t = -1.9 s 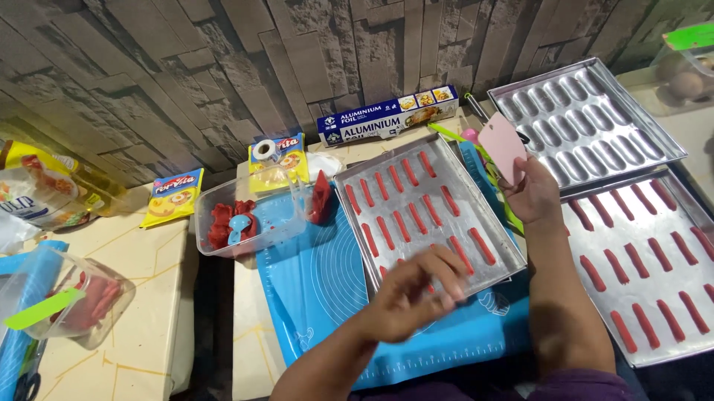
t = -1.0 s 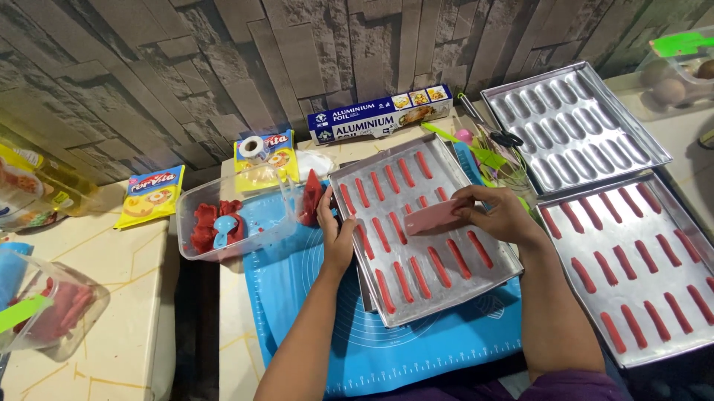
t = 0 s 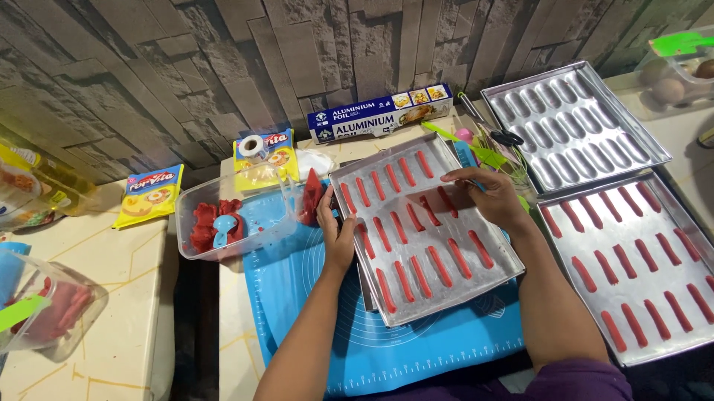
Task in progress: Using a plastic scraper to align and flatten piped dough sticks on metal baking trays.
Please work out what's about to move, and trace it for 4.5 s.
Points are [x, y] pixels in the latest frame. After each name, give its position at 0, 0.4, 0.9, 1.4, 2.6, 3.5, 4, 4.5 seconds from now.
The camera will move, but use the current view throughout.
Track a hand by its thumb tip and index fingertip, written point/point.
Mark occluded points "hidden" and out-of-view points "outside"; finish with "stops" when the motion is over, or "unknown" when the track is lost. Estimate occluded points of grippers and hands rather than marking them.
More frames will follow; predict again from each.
pink plastic dough scraper: [433, 189] [432, 191] [444, 178] [462, 196] [433, 199] [420, 207] [425, 206] [430, 209]
right hand: [468, 188]/[444, 178] [462, 183]/[447, 179] [475, 177]/[471, 168] [474, 213]/[484, 215] [440, 219]/[442, 219] [425, 231]/[428, 231] [434, 228]/[438, 228] [454, 220]/[460, 218]

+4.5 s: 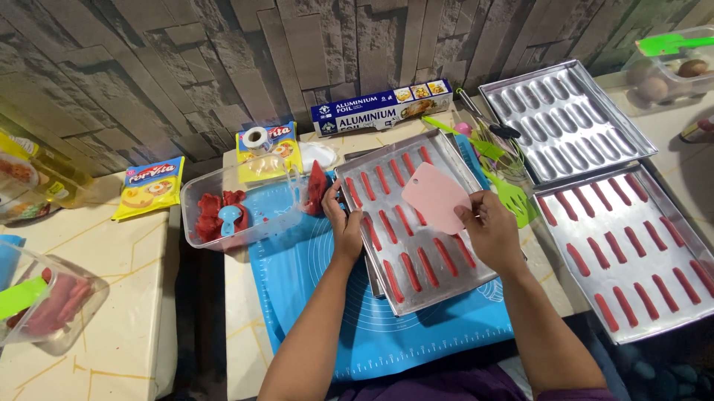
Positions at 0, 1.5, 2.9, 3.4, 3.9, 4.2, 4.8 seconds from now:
pink plastic dough scraper: [436, 198] [433, 205] [400, 199] [388, 209] [395, 235] stops
left hand: [358, 212]/[339, 181] outside [347, 205]/[335, 192] stops
right hand: [460, 208]/[465, 207] [454, 210]/[457, 204] [406, 221]/[411, 211] [392, 235]/[396, 224] [428, 228]/[417, 225] [419, 227]/[412, 229] [421, 226]/[416, 230]

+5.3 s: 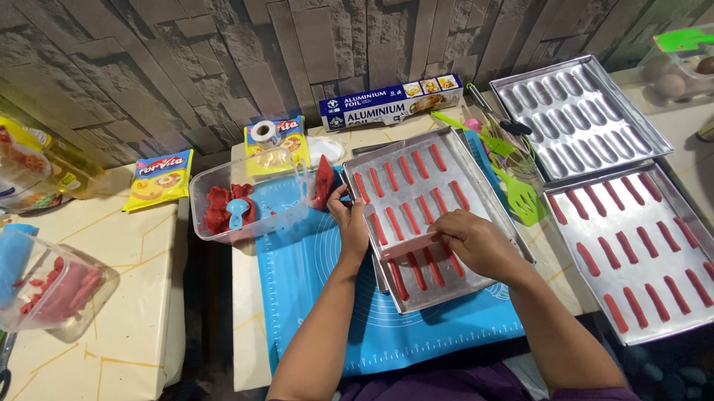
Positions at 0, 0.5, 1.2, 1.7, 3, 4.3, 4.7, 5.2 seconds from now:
pink plastic dough scraper: [408, 246] [419, 245] [452, 235] [463, 233] [427, 171] [394, 186] [389, 184] [478, 127]
right hand: [445, 234]/[429, 238] [455, 232]/[438, 231] [491, 220]/[474, 218] [504, 222]/[483, 220] [450, 161]/[443, 161] [418, 177]/[410, 174] [412, 177]/[406, 175] [498, 139]/[495, 147]

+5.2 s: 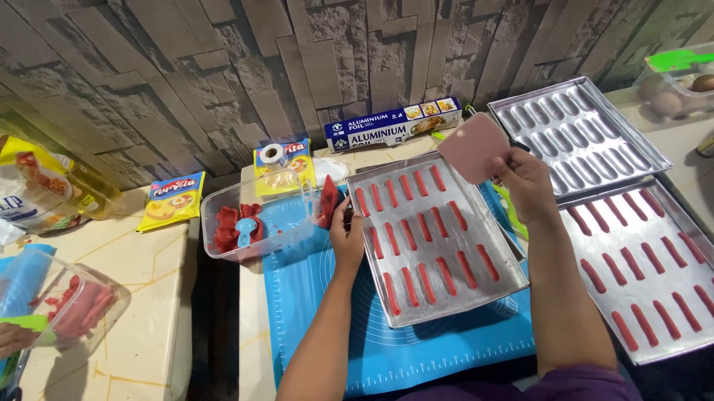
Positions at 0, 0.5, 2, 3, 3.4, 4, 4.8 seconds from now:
pink plastic dough scraper: [474, 148] [506, 158] [500, 164] [478, 279] [470, 271] [458, 276] [431, 288]
right hand: [493, 160]/[491, 168] [515, 171]/[510, 167] [515, 176]/[513, 174] [501, 265]/[491, 267] [497, 261]/[491, 260] [482, 264]/[478, 262] [457, 278]/[449, 275]

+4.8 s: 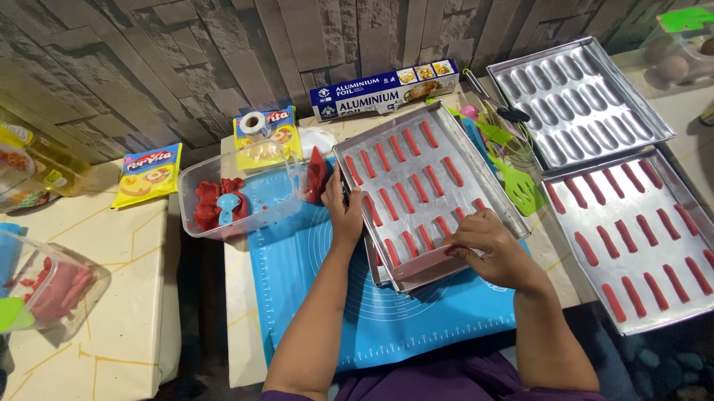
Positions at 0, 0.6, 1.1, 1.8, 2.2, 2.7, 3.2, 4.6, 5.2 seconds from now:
pink plastic dough scraper: [424, 262] [444, 236] [546, 143] [528, 145] [519, 143] [516, 142] [514, 143] [519, 137] [543, 155]
left hand: [355, 191]/[334, 163] [356, 191]/[335, 165] [355, 188]/[338, 165] [356, 185]/[339, 162] [355, 183]/[337, 162] [355, 183]/[337, 161] [354, 184]/[336, 161] [373, 200]/[338, 178] [357, 200]/[337, 172]
right hand: [451, 252]/[443, 249] [477, 225]/[473, 218] [549, 153]/[548, 162] [523, 143]/[526, 147] [523, 143]/[525, 145] [520, 143]/[523, 147] [519, 146]/[521, 149] [508, 157]/[526, 138] [481, 196]/[490, 174]

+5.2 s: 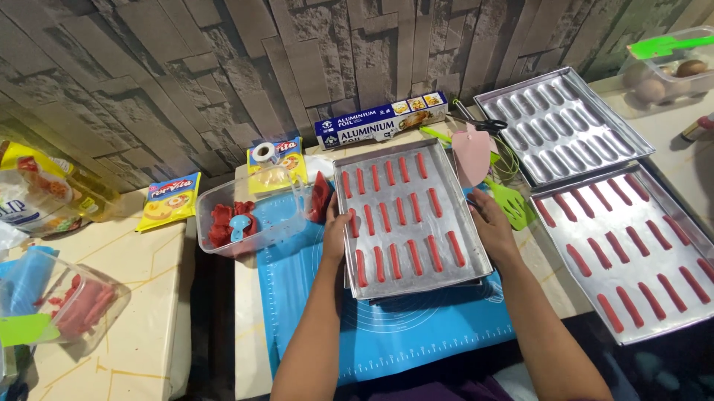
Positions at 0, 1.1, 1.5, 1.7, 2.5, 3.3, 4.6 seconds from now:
left hand: [354, 216]/[337, 193] [359, 214]/[346, 198] [360, 212]/[347, 195] [361, 213]/[348, 195] [362, 204]/[360, 183] [354, 210]/[342, 197] [355, 211]/[366, 215]
right hand: [470, 211]/[477, 190] [486, 182]/[473, 196] [490, 183]/[480, 199] [486, 178]/[476, 197] [460, 226]/[464, 209] [459, 199]/[464, 184] [494, 234]/[476, 220]

